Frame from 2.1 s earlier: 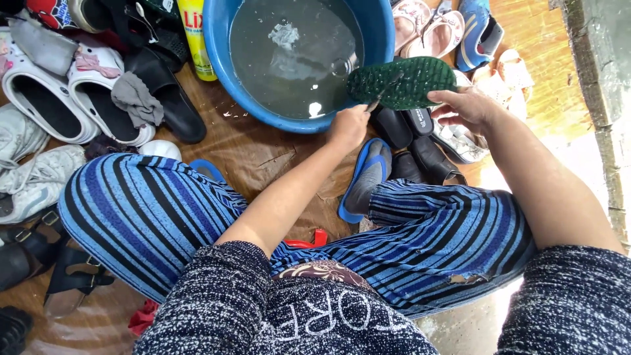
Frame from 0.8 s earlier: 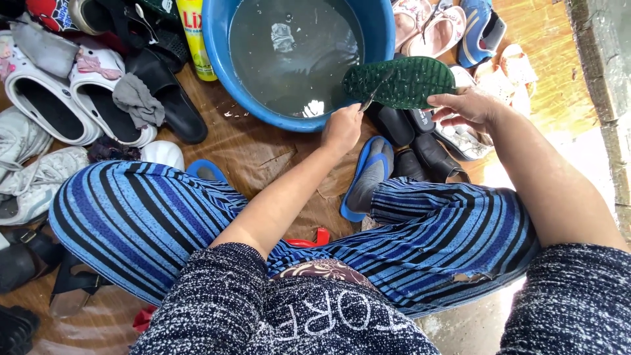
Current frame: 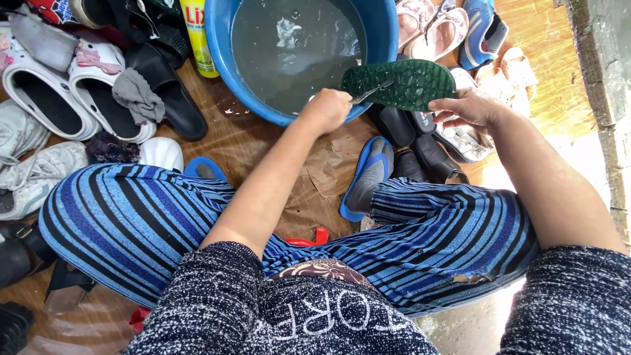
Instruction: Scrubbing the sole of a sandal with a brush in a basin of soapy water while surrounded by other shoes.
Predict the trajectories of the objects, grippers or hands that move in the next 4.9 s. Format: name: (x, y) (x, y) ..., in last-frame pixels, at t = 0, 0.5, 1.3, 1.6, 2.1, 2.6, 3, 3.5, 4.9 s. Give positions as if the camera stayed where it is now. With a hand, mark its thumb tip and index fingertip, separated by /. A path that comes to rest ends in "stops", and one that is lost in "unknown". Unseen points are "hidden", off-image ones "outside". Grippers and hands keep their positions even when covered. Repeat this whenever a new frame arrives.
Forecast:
dark green sandal: (399, 84) (400, 83) (399, 83) (399, 84) (400, 84) (406, 92) (399, 101) (398, 107) (396, 111)
toothbrush: (362, 97) (368, 100) (339, 94) (331, 86) (337, 89) (337, 96) (345, 89) (361, 63) (377, 80)
left hand: (349, 103)/(351, 104) (354, 110)/(354, 109) (331, 105)/(330, 112) (320, 104)/(324, 108) (323, 104)/(328, 109) (322, 109)/(325, 114) (332, 96)/(333, 102) (349, 80)/(345, 79) (352, 76)/(349, 79)
right hand: (428, 106)/(428, 104) (429, 102)/(429, 101) (428, 104)/(426, 99) (436, 104)/(429, 107) (435, 106)/(428, 109) (445, 108)/(433, 115) (431, 127)/(421, 134) (429, 136)/(422, 137) (433, 139)/(428, 135)

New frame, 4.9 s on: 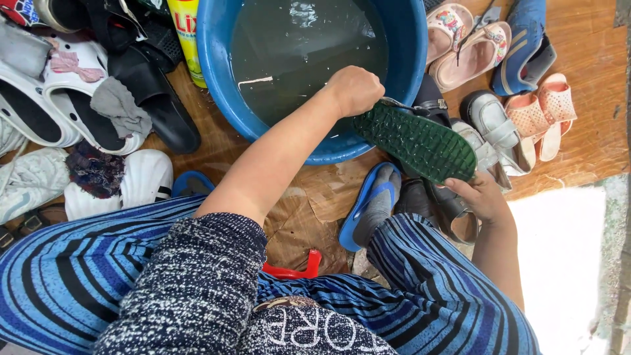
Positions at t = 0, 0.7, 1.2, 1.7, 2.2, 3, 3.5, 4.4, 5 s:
dark green sandal: (414, 141) (410, 141) (411, 138) (418, 124) (415, 126) (419, 122) (423, 118) (416, 117) (414, 120)
toothbrush: (397, 104) (398, 97) (356, 83) (346, 95) (343, 106) (322, 95) (359, 127) (352, 121) (359, 117)
left hand: (368, 94)/(364, 96) (370, 94)/(367, 99) (338, 98)/(340, 104) (322, 102)/(319, 104) (322, 110)/(319, 113) (308, 107)/(313, 114) (345, 146)/(347, 147) (348, 134)/(344, 139) (347, 132)/(347, 132)
right hand: (451, 184)/(446, 177) (440, 183)/(439, 178) (440, 175)/(435, 176) (449, 172)/(444, 163) (446, 171)/(441, 165) (460, 151)/(454, 153) (459, 135)/(457, 145) (453, 141)/(463, 138) (447, 149)/(461, 128)

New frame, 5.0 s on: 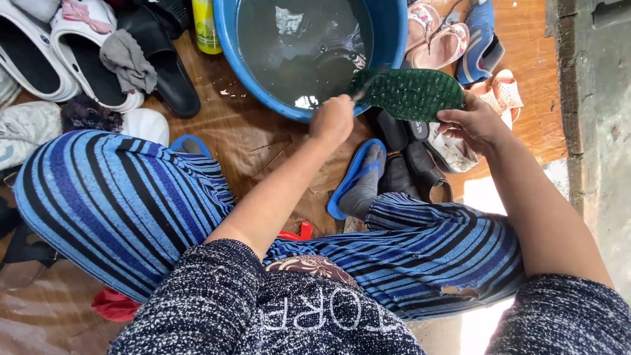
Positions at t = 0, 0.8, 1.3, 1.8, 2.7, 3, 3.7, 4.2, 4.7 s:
toothbrush: (361, 94) (311, 82) (387, 102) (378, 106) (356, 107) (346, 99) (346, 97) (342, 98) (337, 98)
left hand: (351, 105)/(349, 109) (297, 78)/(296, 83) (368, 110)/(362, 117) (360, 115)/(356, 124) (341, 112)/(335, 119) (333, 105)/(331, 112) (329, 103)/(330, 109) (327, 104)/(327, 110) (323, 99)/(320, 106)
right hand: (436, 116)/(446, 101) (443, 124)/(447, 112) (449, 120)/(446, 110) (451, 118)/(448, 110) (453, 119)/(449, 110) (455, 121)/(450, 110) stops

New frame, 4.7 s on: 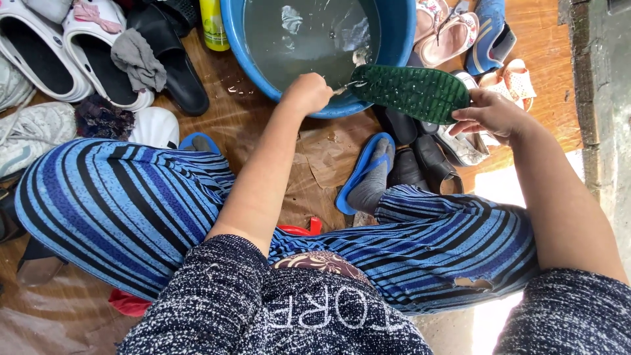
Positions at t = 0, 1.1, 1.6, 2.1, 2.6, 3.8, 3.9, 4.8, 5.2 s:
toothbrush: (338, 91) (342, 82) (336, 78) (346, 68) (359, 59) (373, 65) (374, 66) (312, 62) (332, 57)
left hand: (324, 93)/(321, 100) (329, 88)/(325, 95) (323, 87)/(322, 92) (331, 92)/(331, 87) (344, 80)/(344, 78) (345, 69)/(346, 71) (346, 69)/(347, 73) (300, 71)/(299, 73) (324, 78)/(322, 76)

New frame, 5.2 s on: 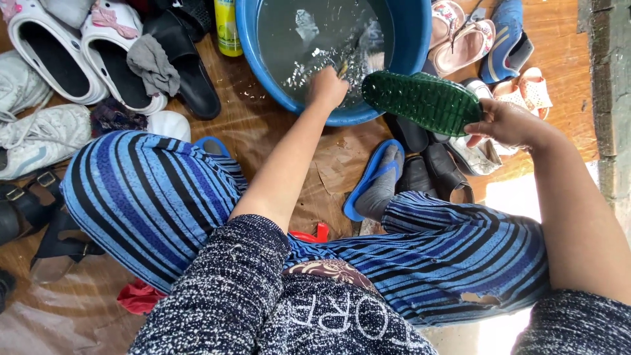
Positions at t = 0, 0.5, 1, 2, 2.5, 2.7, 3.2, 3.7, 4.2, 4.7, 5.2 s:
toothbrush: (345, 65) (359, 59) (362, 59) (361, 58) (360, 61) (360, 61) (352, 54) (357, 123) (316, 52) (318, 72) (366, 61)
left hand: (336, 85)/(334, 83) (361, 82)/(357, 87) (364, 81)/(357, 88) (357, 80)/(355, 86) (361, 83)/(355, 91) (360, 85)/(356, 91) (353, 81)/(351, 85) (335, 140)/(340, 141) (305, 63)/(301, 60) (307, 81)/(302, 83) (350, 80)/(347, 83)

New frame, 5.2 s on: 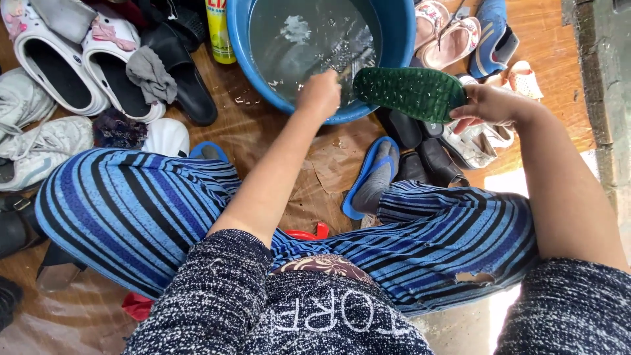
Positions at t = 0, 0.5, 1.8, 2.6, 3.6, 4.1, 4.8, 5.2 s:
dark green sandal: (410, 94) (411, 92) (413, 96) (413, 91) (403, 82) (409, 76) (417, 78) (416, 90)
toothbrush: (348, 67) (350, 88) (384, 97) (416, 95) (404, 90) (393, 89) (361, 91) (389, 114)
left hand: (334, 87)/(332, 89) (340, 106)/(339, 111) (364, 110)/(364, 114) (388, 113)/(393, 99) (378, 109)/(383, 95) (369, 113)/(372, 99) (348, 110)/(347, 104) (374, 124)/(377, 114)
right hand: (453, 116)/(450, 109) (455, 115)/(449, 106) (464, 118)/(460, 107) (460, 110)/(462, 102) (448, 89)/(451, 85) (451, 88)/(459, 84) (457, 98)/(456, 85) (461, 109)/(454, 94)

